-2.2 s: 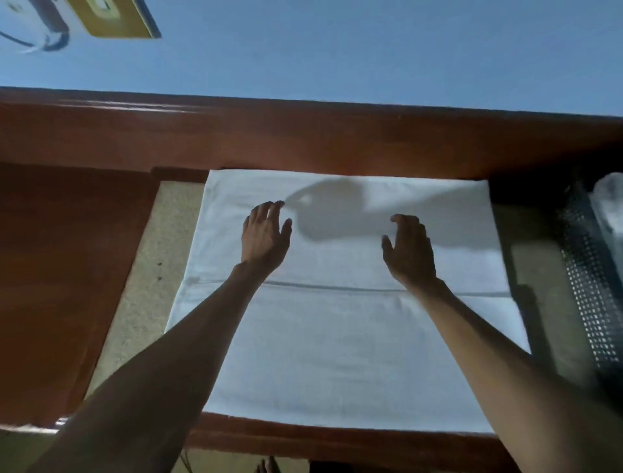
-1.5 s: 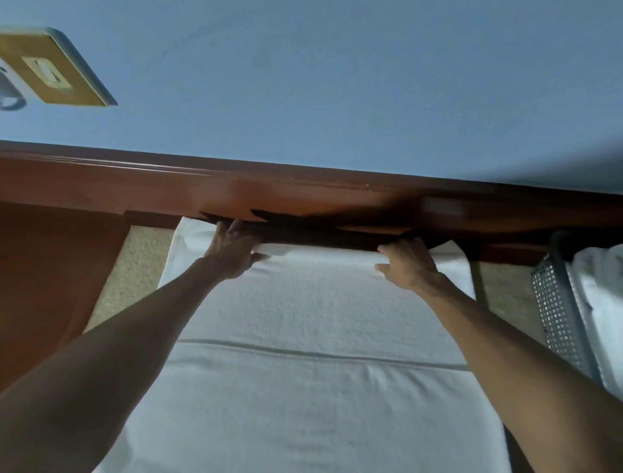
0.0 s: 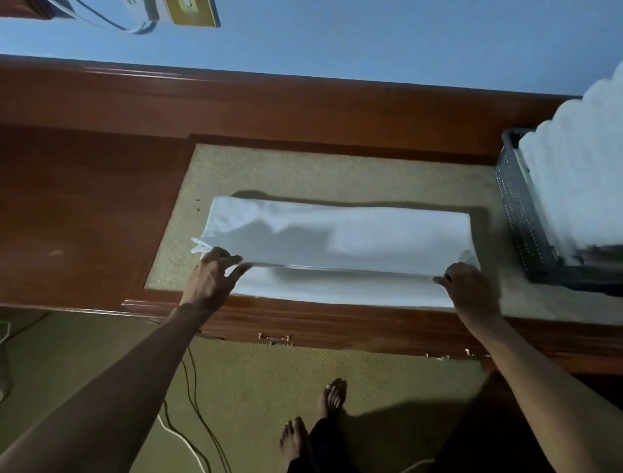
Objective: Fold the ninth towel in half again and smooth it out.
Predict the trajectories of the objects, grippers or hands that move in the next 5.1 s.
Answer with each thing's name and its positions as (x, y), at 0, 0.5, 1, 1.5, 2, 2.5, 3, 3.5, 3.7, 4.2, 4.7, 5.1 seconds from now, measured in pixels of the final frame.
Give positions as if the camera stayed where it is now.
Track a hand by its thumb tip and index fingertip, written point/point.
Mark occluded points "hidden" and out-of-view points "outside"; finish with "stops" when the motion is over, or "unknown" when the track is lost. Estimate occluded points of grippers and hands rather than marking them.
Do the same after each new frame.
white hotel towel with gold lettering: (338, 249) (340, 255) (334, 254) (334, 254) (334, 254) (334, 254) (334, 254) (334, 254) (334, 254) (334, 254) (337, 254) (354, 248)
left hand: (248, 267)/(239, 264) (245, 278)/(241, 285) (339, 237)/(337, 247) (401, 233)/(393, 215) (402, 232)/(394, 212) (401, 233)/(393, 213) (390, 234)/(385, 213) (261, 232)/(251, 210) (241, 243)/(229, 218) (252, 221)/(251, 202) (225, 224)/(213, 229) (274, 210)/(263, 199)
right hand: (440, 290)/(456, 292) (427, 307)/(442, 315) (495, 257)/(490, 266) (466, 230)/(469, 234) (425, 243)/(428, 224) (419, 247)/(424, 229) (401, 237)/(409, 222) (367, 231)/(386, 223) (305, 239)/(316, 223) (299, 243)/(312, 225) (300, 244)/(313, 227) (350, 249)/(359, 232)

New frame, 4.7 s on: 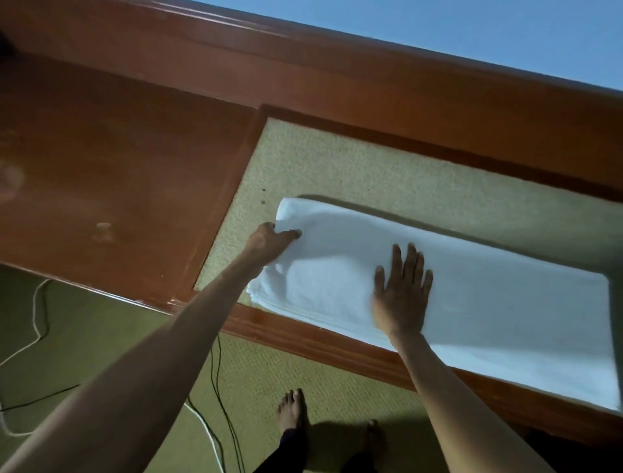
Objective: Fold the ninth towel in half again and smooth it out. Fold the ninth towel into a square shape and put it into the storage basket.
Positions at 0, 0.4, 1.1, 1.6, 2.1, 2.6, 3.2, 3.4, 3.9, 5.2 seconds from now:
white hotel towel with gold lettering: (433, 297) (480, 311) (525, 316) (518, 319) (530, 322) (492, 303) (470, 247) (470, 247) (470, 247) (467, 251)
left hand: (297, 229)/(279, 229) (377, 236)/(366, 219) outside/(604, 296) (496, 284)/(474, 259) (528, 332)/(494, 319) (478, 300)/(459, 274) (467, 185)/(476, 160) (478, 191)/(473, 164) (469, 233)/(461, 203) (466, 187)/(453, 191)
right hand: (383, 270)/(400, 250) (451, 294)/(460, 269) outside/(611, 341) (609, 357)/(613, 351) outside (545, 261)/(548, 245) (498, 194)/(508, 180) (492, 199)/(511, 181) (492, 239)/(504, 218) (535, 225)/(535, 231)

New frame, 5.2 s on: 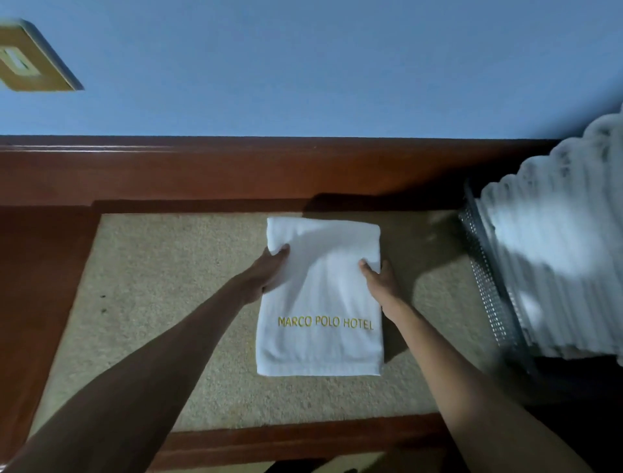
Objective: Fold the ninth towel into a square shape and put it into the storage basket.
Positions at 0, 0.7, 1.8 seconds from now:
white hotel towel with gold lettering: (321, 295) outside outside
left hand: (288, 247)/(288, 247) outside/(595, 102) outside
right hand: (360, 261)/(367, 262) outside outside

